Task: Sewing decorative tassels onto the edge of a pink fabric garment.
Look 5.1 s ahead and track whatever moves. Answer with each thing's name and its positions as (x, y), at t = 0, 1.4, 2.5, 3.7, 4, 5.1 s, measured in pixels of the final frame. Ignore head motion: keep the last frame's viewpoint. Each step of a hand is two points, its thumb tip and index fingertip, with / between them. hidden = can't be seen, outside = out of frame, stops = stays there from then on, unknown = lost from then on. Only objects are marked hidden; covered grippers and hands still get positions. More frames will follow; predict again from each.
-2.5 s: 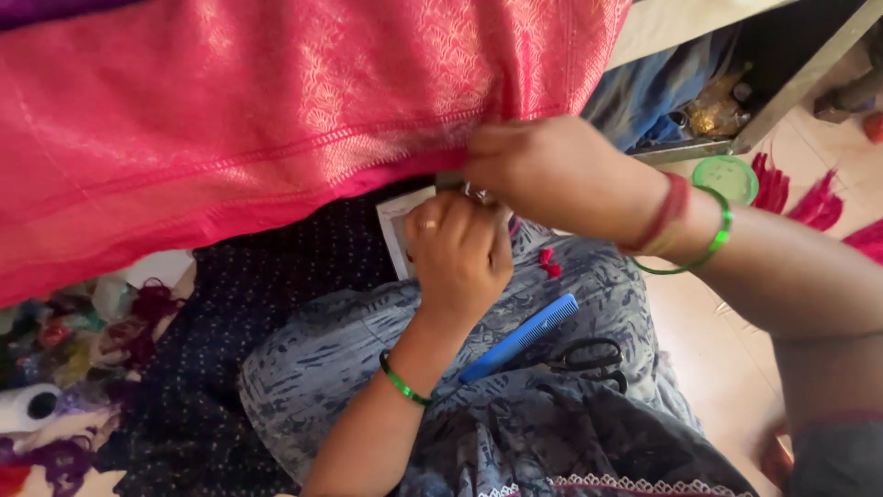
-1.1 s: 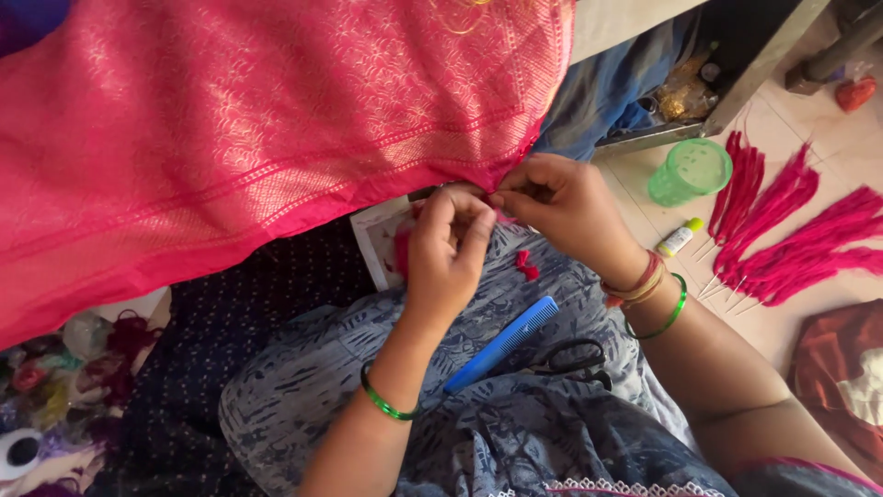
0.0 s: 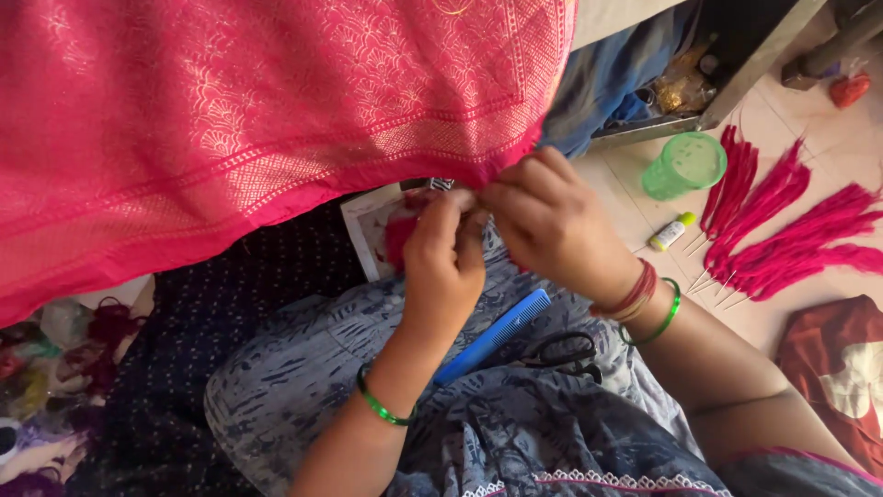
pink saree with gold pattern: (276, 117) (276, 121) (258, 131) (271, 123) stops
pink thread bundle with needle: hidden (484, 223) (464, 229) (447, 238) (448, 240) (482, 208)
thin gold thread: hidden (484, 208) (455, 192) (496, 226) (498, 228) (491, 229)
left hand: (475, 215)/(476, 203) (471, 217)/(465, 219) (457, 211)/(458, 207) (491, 233)/(484, 229) (492, 233)/(486, 227) (488, 226)/(485, 222)
right hand: (500, 213)/(484, 193) (513, 215)/(501, 204) (480, 212)/(475, 192) (509, 233)/(506, 218) (522, 233)/(528, 206) (519, 272)/(507, 264)

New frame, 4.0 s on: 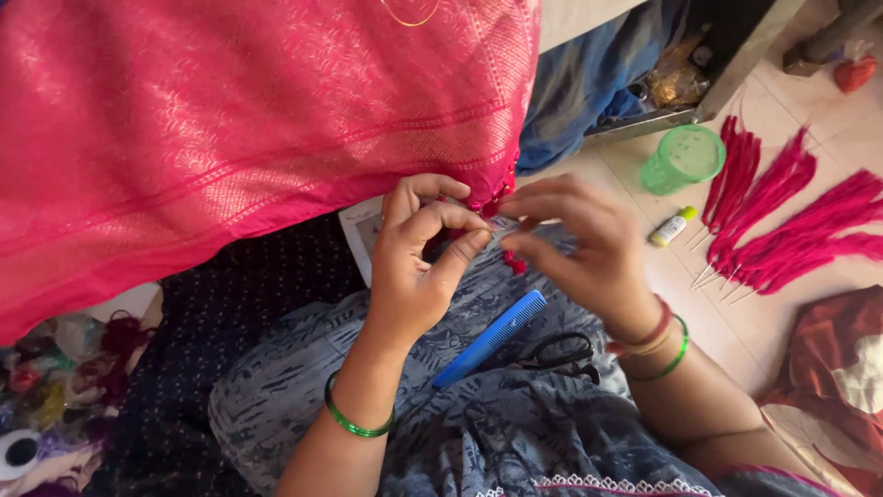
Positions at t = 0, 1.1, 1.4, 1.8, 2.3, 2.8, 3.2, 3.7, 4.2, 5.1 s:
pink saree with gold pattern: (262, 131) (270, 129) (278, 127) (263, 121) (252, 144) (260, 138) (270, 124) (260, 128) (243, 153) (243, 153)
black-handled scissors: (545, 359) (545, 359) (560, 368) (611, 361) (586, 279) (607, 252) (623, 207) (563, 186) (536, 187) (536, 365)
pink thread bundle with needle: (444, 242) (481, 209) (472, 192) (470, 197) (464, 216) (457, 220) (479, 204) (474, 212) (468, 212) (429, 359)
thin gold thread: (494, 229) (489, 230) (469, 178) (474, 175) (464, 206) hidden hidden hidden hidden hidden
left hand: (487, 234)/(481, 228) (486, 227)/(484, 223) (468, 192)/(463, 193) (467, 184)/(463, 187) (456, 220)/(452, 223) (459, 173)/(455, 147) (472, 182)/(482, 180) (467, 191)/(478, 186) (462, 191)/(471, 187) (412, 416)/(429, 419)
right hand: (518, 234)/(523, 207) (518, 273)/(506, 265) (582, 385)/(565, 372) (662, 384)/(630, 359) (615, 335)/(631, 324) (642, 314)/(650, 282) (661, 279)/(681, 235) (604, 254)/(622, 191) (580, 250)/(605, 203) (462, 279)/(453, 273)

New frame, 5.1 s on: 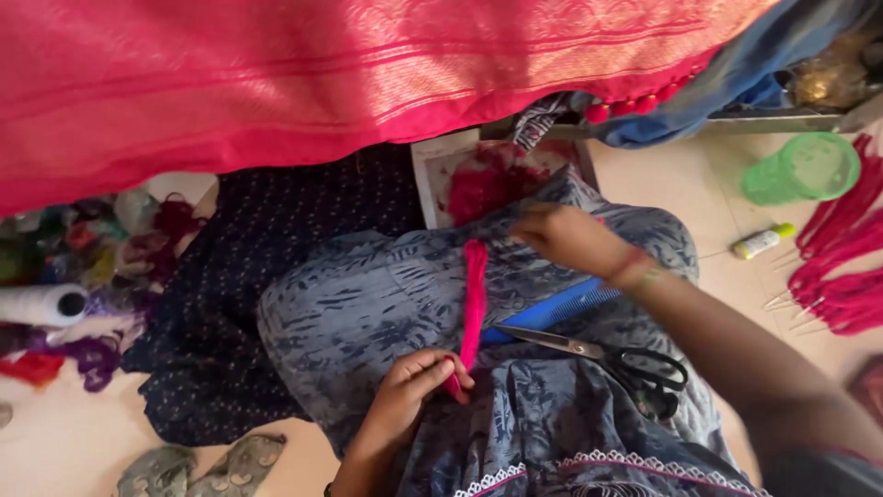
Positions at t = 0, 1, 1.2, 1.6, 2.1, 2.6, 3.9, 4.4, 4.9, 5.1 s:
blue plastic comb: (549, 311) (549, 311) (549, 311) (549, 311) (549, 311) (529, 324) (694, 198) (754, 234) (761, 207) (699, 196)
pink thread bundle with needle: (473, 315) (492, 195) (515, 206) (783, 202) (535, 223) hidden (639, 247) (631, 250) (607, 250) (606, 251)
left hand: (447, 365)/(462, 371) (489, 218)/(480, 188) (498, 204)/(518, 173) (435, 221)/(424, 181) (533, 212)/(540, 202) (688, 164)/(702, 147) (571, 272)/(572, 278) (544, 264)/(545, 269) (520, 270)/(522, 274) (517, 271)/(517, 276)
right hand: (522, 244)/(514, 236) (538, 193)/(534, 182) (565, 183)/(551, 179) (797, 159)/(806, 151) (597, 234)/(599, 215) (588, 339)/(576, 321) (708, 247)/(715, 244) (738, 248)/(737, 241) (721, 245)/(729, 245) (705, 247)/(713, 242)

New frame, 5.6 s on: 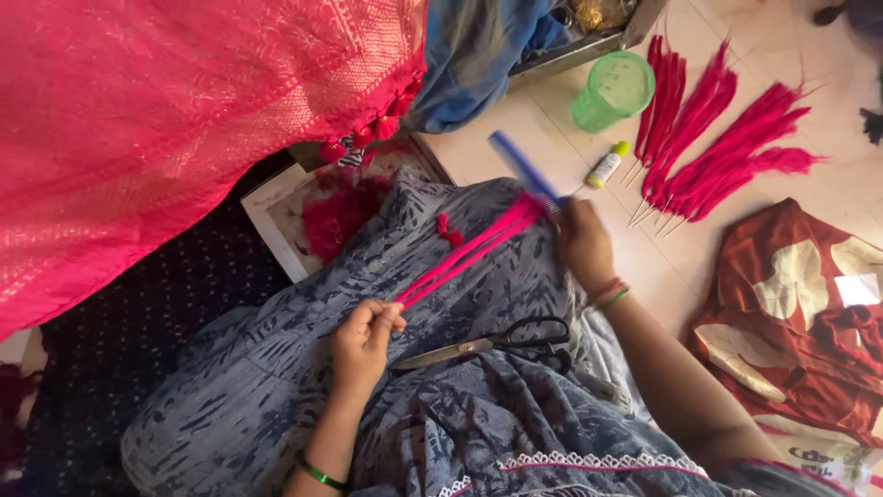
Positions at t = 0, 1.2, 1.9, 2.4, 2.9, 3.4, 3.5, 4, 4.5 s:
pink saree with gold pattern: (186, 117) (186, 117) (186, 117) (186, 117) (186, 117) (186, 117) (186, 117) (186, 117) (108, 127)
blue plastic comb: (528, 173) (520, 194) (512, 177) (540, 179) (598, 190) (318, 438) stops
pink thread bundle with needle: (469, 254) (470, 250) (467, 258) (464, 255) (443, 265) (334, 279) (378, 310) (575, 222) (635, 201)
left hand: (397, 309)/(402, 310) (389, 318)/(394, 320) (391, 322)/(395, 321) (386, 322)/(391, 322) (347, 318)/(352, 313) (391, 334)/(391, 313) (402, 339)/(396, 298) (392, 281)/(374, 283) (396, 150)/(388, 137)
right hand: (562, 213)/(566, 206) (562, 218)/(560, 211) (547, 219)/(550, 213) (563, 226)/(556, 214) (606, 224)/(600, 224) (426, 339)/(401, 325) (409, 334)/(387, 331) (755, 120)/(697, 142) (714, 155)/(714, 149)

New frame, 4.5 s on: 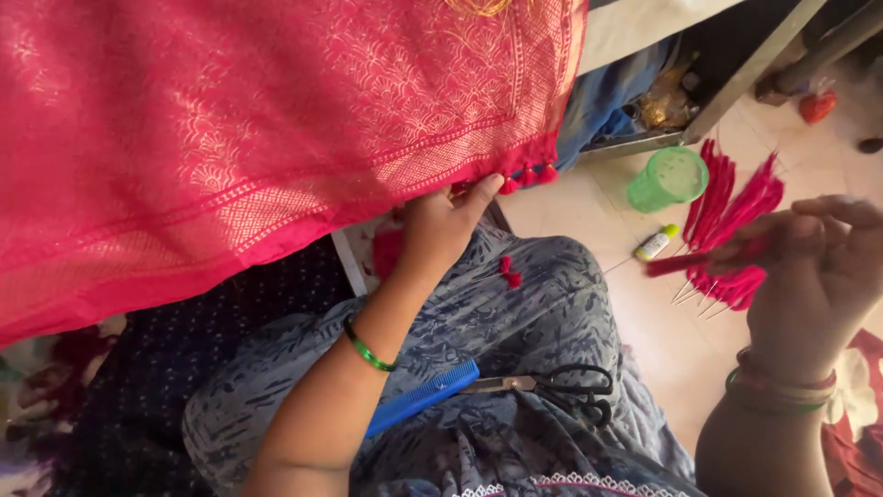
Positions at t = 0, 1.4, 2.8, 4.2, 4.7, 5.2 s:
pink saree with gold pattern: (283, 131) (247, 161) (214, 169) (231, 160) (221, 159) (233, 159)
pink thread bundle with needle: (717, 257) (509, 275) (472, 261) (474, 248) (541, 115) (631, 229)
left hand: (501, 181)/(492, 170) (457, 249)/(459, 242) (474, 214)/(494, 222) (461, 204)/(486, 208) (442, 209)/(469, 209) (481, 233)/(476, 218)
right hand: (801, 225)/(801, 221) (490, 240)/(483, 247) (489, 231)/(499, 230) (518, 170)/(527, 171) unknown

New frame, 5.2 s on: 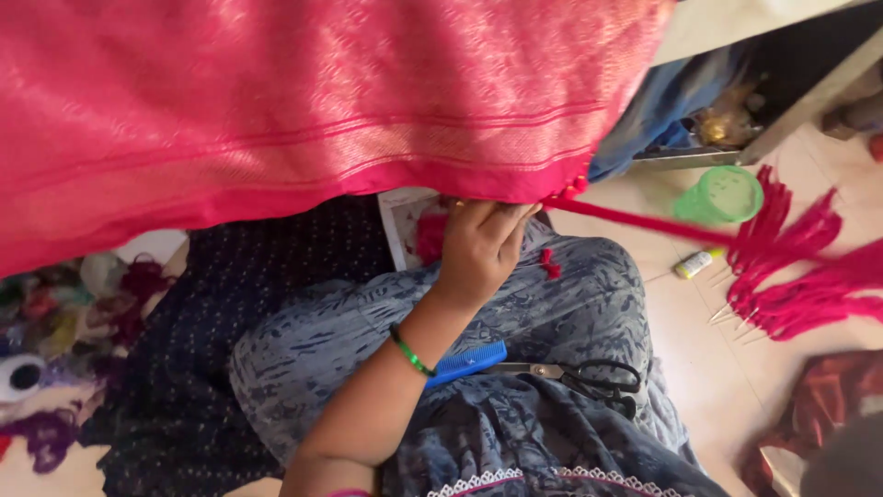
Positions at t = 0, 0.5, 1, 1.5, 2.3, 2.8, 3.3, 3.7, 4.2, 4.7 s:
pink saree with gold pattern: (310, 110) (327, 107) (299, 108) (324, 152) (347, 115) (337, 97) (330, 97) (325, 99) (337, 112) (318, 123)
blue plastic comb: (459, 366) (459, 366) (459, 366) (459, 366) (608, 209) (609, 225) (609, 206) (595, 262) (510, 361) (510, 361)
pink thread bundle with needle: (676, 229) (502, 278) (499, 255) (515, 215) (523, 206) (520, 228) (515, 241) (509, 236) (515, 246) (507, 241)
left hand: (534, 209)/(532, 194) (514, 209)/(529, 215) (493, 216)/(494, 209) (520, 178)/(520, 173) (522, 175)/(531, 189) (523, 182)/(532, 193) (513, 177)/(521, 192) (505, 176)/(521, 189) (515, 234)/(532, 243) (516, 208)/(522, 214)
right hand: (831, 384)/(819, 375) (534, 327)/(522, 326) (526, 186)/(510, 187) (510, 291)/(510, 278) (591, 236)/(565, 220) (604, 227)/(591, 212) (597, 207)/(582, 204) (578, 262)/(563, 264) (544, 207)/(521, 215) (518, 226)/(517, 218)

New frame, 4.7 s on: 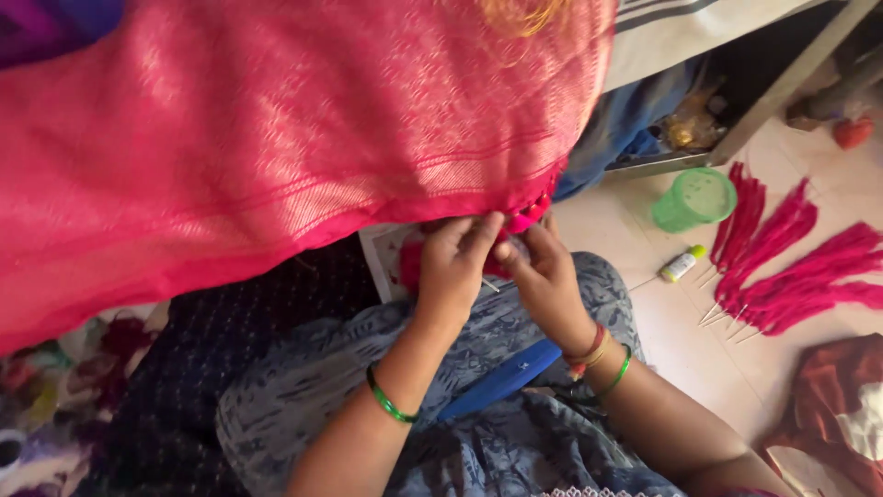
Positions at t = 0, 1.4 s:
left hand: (502, 222)/(510, 229) (507, 209)/(511, 206)
right hand: (506, 240)/(505, 233) (553, 66)/(535, 54)

